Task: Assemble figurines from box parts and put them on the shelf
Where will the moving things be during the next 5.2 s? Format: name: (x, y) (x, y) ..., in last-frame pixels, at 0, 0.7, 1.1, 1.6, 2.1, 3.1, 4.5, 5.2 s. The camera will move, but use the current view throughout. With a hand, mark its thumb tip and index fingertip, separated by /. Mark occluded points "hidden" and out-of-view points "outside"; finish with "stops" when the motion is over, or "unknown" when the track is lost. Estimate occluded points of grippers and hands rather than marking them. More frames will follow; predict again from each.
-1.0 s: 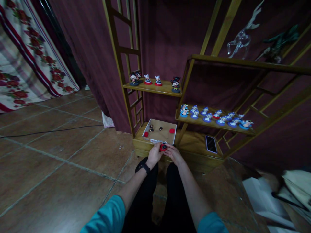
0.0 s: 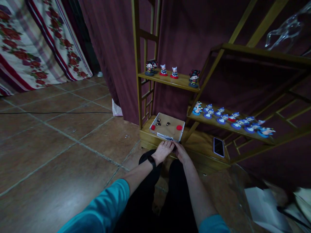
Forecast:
small black-haired figurine on red base: hidden hidden (173, 146) (169, 143) (169, 141) stops

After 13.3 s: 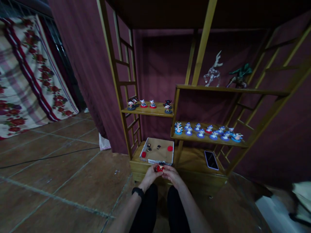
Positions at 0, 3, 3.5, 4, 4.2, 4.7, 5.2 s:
small black-haired figurine on red base: (160, 168) hidden (156, 109) (159, 106) stops

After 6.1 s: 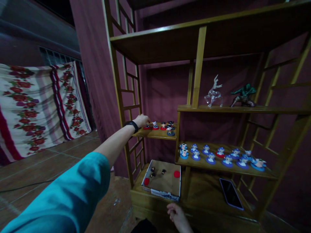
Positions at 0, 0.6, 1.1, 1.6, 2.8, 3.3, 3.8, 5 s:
left hand: (145, 127)/(150, 123) (145, 129)/(152, 127) (150, 129)/(155, 124) (156, 131)/(158, 127) (163, 132)/(166, 128) (160, 131)/(165, 126) (158, 128)/(162, 117) (148, 179)/(149, 178)

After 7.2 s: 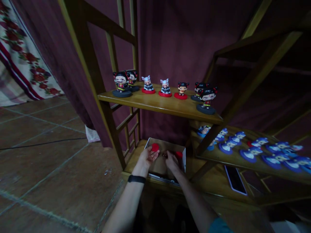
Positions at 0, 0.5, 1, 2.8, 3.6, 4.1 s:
round red base: (155, 148) (166, 154) (172, 152) (169, 155) (168, 162) (173, 179)
small black-haired figurine: (165, 155) (177, 162) (175, 158) (174, 157) (169, 156) (173, 168)
left hand: (152, 147)/(154, 147) (165, 153)/(165, 153) (170, 154)/(171, 151) (170, 156)/(172, 154) (168, 156)/(167, 158) (173, 173)/(172, 170)
right hand: (166, 156)/(164, 154) (178, 159)/(177, 158) (177, 158)/(177, 155) (173, 159)/(172, 153) (174, 161)/(174, 153) (174, 174)/(171, 169)

